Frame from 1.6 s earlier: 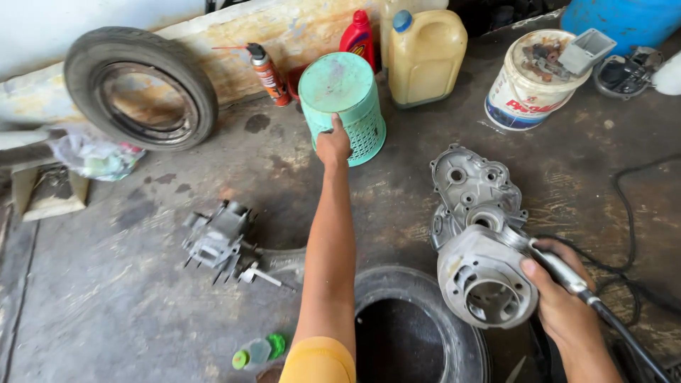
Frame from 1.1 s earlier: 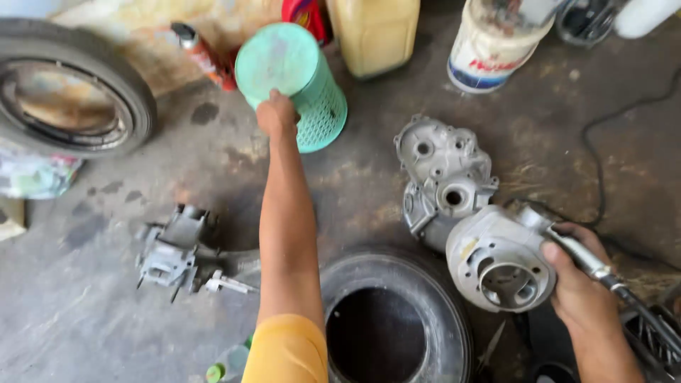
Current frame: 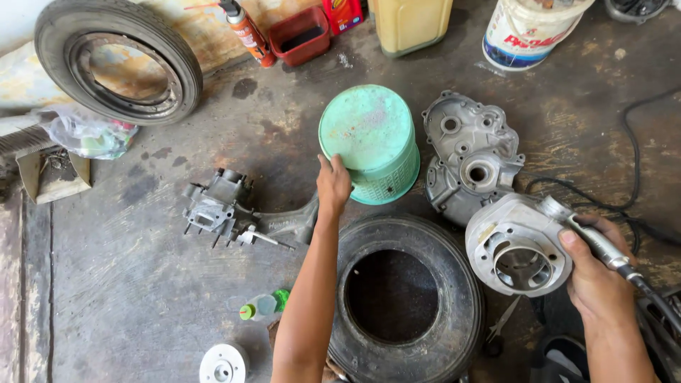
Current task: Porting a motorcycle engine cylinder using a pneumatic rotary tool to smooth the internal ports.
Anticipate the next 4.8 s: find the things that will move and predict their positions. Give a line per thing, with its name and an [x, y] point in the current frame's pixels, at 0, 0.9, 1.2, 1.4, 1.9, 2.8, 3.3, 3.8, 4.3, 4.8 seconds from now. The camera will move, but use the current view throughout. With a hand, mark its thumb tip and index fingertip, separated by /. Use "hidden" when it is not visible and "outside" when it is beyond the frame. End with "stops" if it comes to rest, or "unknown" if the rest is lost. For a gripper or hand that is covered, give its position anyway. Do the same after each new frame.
mint green plastic basket: [370, 143] [386, 156] [395, 152] [395, 150] [395, 143] [370, 137] [388, 243] [388, 254] [390, 265] [387, 340]
aluminium engine cylinder: [519, 247] [536, 258] [539, 260] [539, 262] [544, 264] [601, 258] outside outside [438, 368] [414, 360]
silver rotary tool with black hose: [603, 249] [624, 263] [626, 264] [624, 263] [630, 266] outside outside outside [555, 337] [514, 321]
left hand: [335, 157]/[322, 159] [356, 193]/[360, 194] [360, 201]/[357, 212] [355, 203]/[358, 208] [354, 196]/[361, 198] [315, 216]/[314, 200] [331, 319]/[332, 302] [342, 320]/[337, 312] [339, 321]/[317, 301] [324, 336]/[310, 255]
right hand: [569, 238]/[582, 221] [591, 253]/[601, 236] [591, 252]/[601, 236] [592, 255]/[600, 240] [600, 255]/[610, 240] outside outside [588, 374]/[628, 323] [461, 332]/[483, 283] [430, 330]/[453, 273]

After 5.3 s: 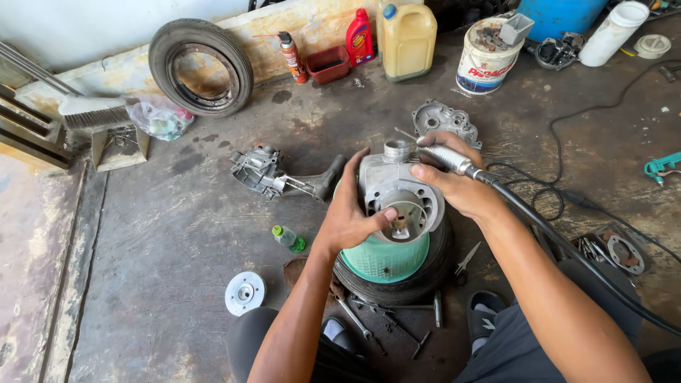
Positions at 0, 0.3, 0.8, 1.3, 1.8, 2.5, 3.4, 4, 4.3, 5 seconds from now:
aluminium engine cylinder: [400, 195] [389, 192] [389, 198] [381, 200] [384, 201] [385, 198] [382, 193] stops
silver rotary tool with black hose: [449, 159] [438, 162] [464, 174] [456, 208] [450, 202] [445, 197] stops
left hand: [396, 217]/[369, 148] [385, 215]/[360, 152] [390, 228]/[355, 158] [382, 230]/[345, 163] [381, 221]/[356, 169] [391, 188]/[361, 159] [386, 181]/[360, 168] [370, 202]/[344, 156] [396, 238]/[374, 172] [395, 235]/[370, 169]
right hand: [412, 167]/[423, 141] [404, 170]/[414, 141] [427, 162]/[433, 145] [419, 221]/[438, 182] [422, 222]/[434, 183] [419, 214]/[428, 176] [416, 209]/[426, 172] [421, 205]/[429, 169] [421, 204]/[429, 171] [418, 200]/[426, 170]

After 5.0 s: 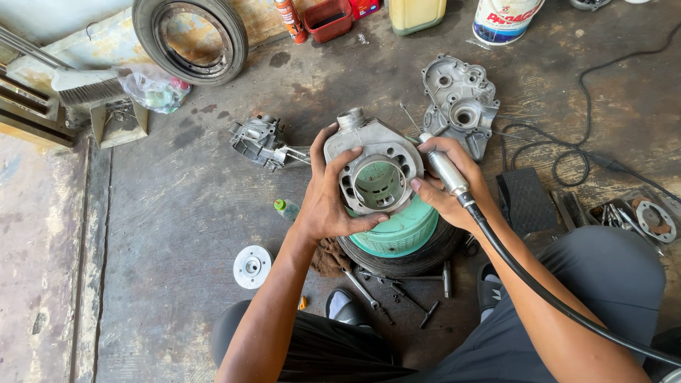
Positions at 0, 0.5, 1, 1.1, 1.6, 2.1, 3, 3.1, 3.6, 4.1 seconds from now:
aluminium engine cylinder: [372, 166] [374, 166] [377, 163] [375, 160] [375, 160] [375, 158] [377, 159] [377, 158] [380, 172] [382, 177]
left hand: [389, 218]/[358, 145] [386, 214]/[360, 146] [389, 211]/[370, 151] [386, 207]/[365, 142] [386, 209]/[363, 139] [388, 210]/[364, 141] [387, 210]/[363, 142] [387, 211]/[363, 143] [388, 213]/[379, 171] [386, 216]/[381, 183]
right hand: [415, 178]/[423, 142] [417, 178]/[424, 145] [416, 175]/[426, 138] [416, 168]/[423, 138] [412, 164]/[418, 134] [413, 168]/[420, 136] [416, 170]/[423, 136] [418, 172]/[427, 137] [416, 185]/[429, 145] [415, 187]/[426, 141]

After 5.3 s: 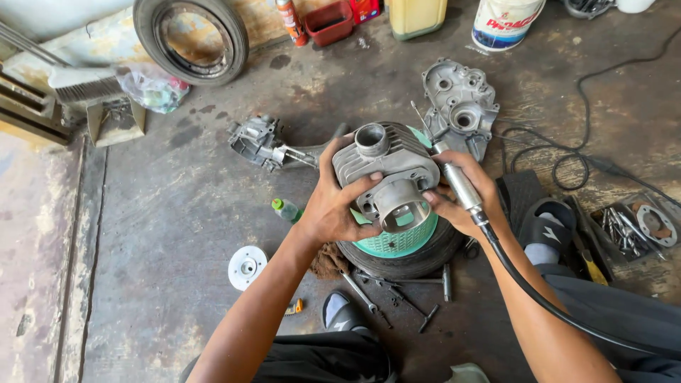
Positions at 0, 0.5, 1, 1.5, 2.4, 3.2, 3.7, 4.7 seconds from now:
aluminium engine cylinder: [386, 177] [380, 173] [379, 168] [378, 167] [377, 166] [379, 169] [364, 160] [413, 209]
silver rotary tool with black hose: [461, 184] [456, 181] [452, 178] [452, 179] [450, 177] [453, 179] [479, 180] [555, 209]
left hand: [388, 218]/[379, 174] [387, 217]/[369, 159] [344, 182]/[317, 122] [355, 179]/[356, 149] [392, 216]/[371, 148] [397, 213]/[381, 156] [387, 197]/[357, 140] [415, 254]/[417, 195]
right hand: [422, 194]/[437, 154] [419, 187]/[431, 150] [417, 181]/[428, 146] [418, 183]/[430, 146] [416, 178]/[428, 144] [416, 189]/[429, 152] [456, 167]/[463, 148] [525, 201]/[534, 169]

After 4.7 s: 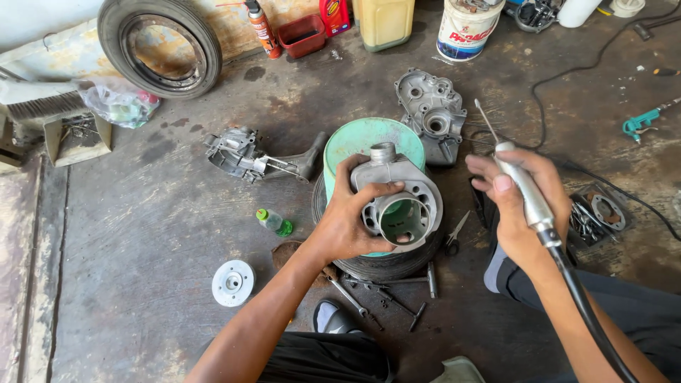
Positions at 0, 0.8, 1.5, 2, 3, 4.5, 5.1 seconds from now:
mint green plastic basket: [372, 177] [379, 189] [381, 193] [381, 193] [381, 193] [371, 196] [354, 121]
aluminium engine cylinder: [396, 200] [350, 177] [305, 162] [313, 169] [368, 175] [251, 169] [232, 163]
silver rotary tool with black hose: [524, 187] [445, 159] [466, 155] [486, 222] [465, 241] [491, 245] [491, 245]
left hand: [400, 244]/[399, 187] [369, 203]/[341, 158] [320, 177]/[280, 143] [326, 184]/[289, 150] [383, 200]/[343, 155] [264, 183]/[221, 162] [255, 178]/[209, 151]
right hand: [497, 181]/[503, 154] [416, 153]/[433, 148] [447, 143]/[447, 137] [477, 207]/[480, 201] [471, 241]/[467, 240] [415, 238]/[424, 232] [409, 182]/[411, 179]

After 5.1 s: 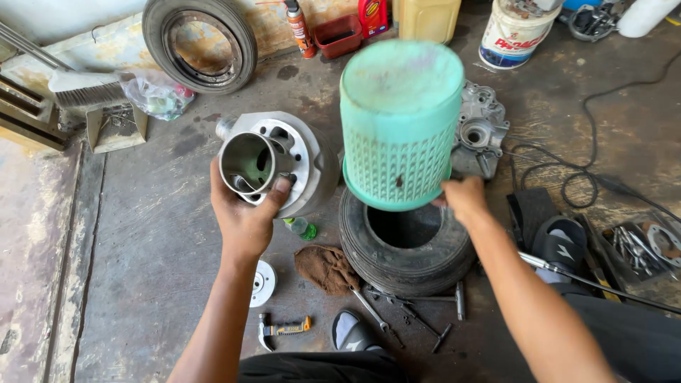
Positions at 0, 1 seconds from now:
mint green plastic basket: [400, 124] [360, 73]
aluminium engine cylinder: [273, 164] [349, 178]
left hand: [296, 181]/[250, 151] [360, 204]/[348, 166]
right hand: [443, 186]/[444, 183] [407, 133]/[407, 132]

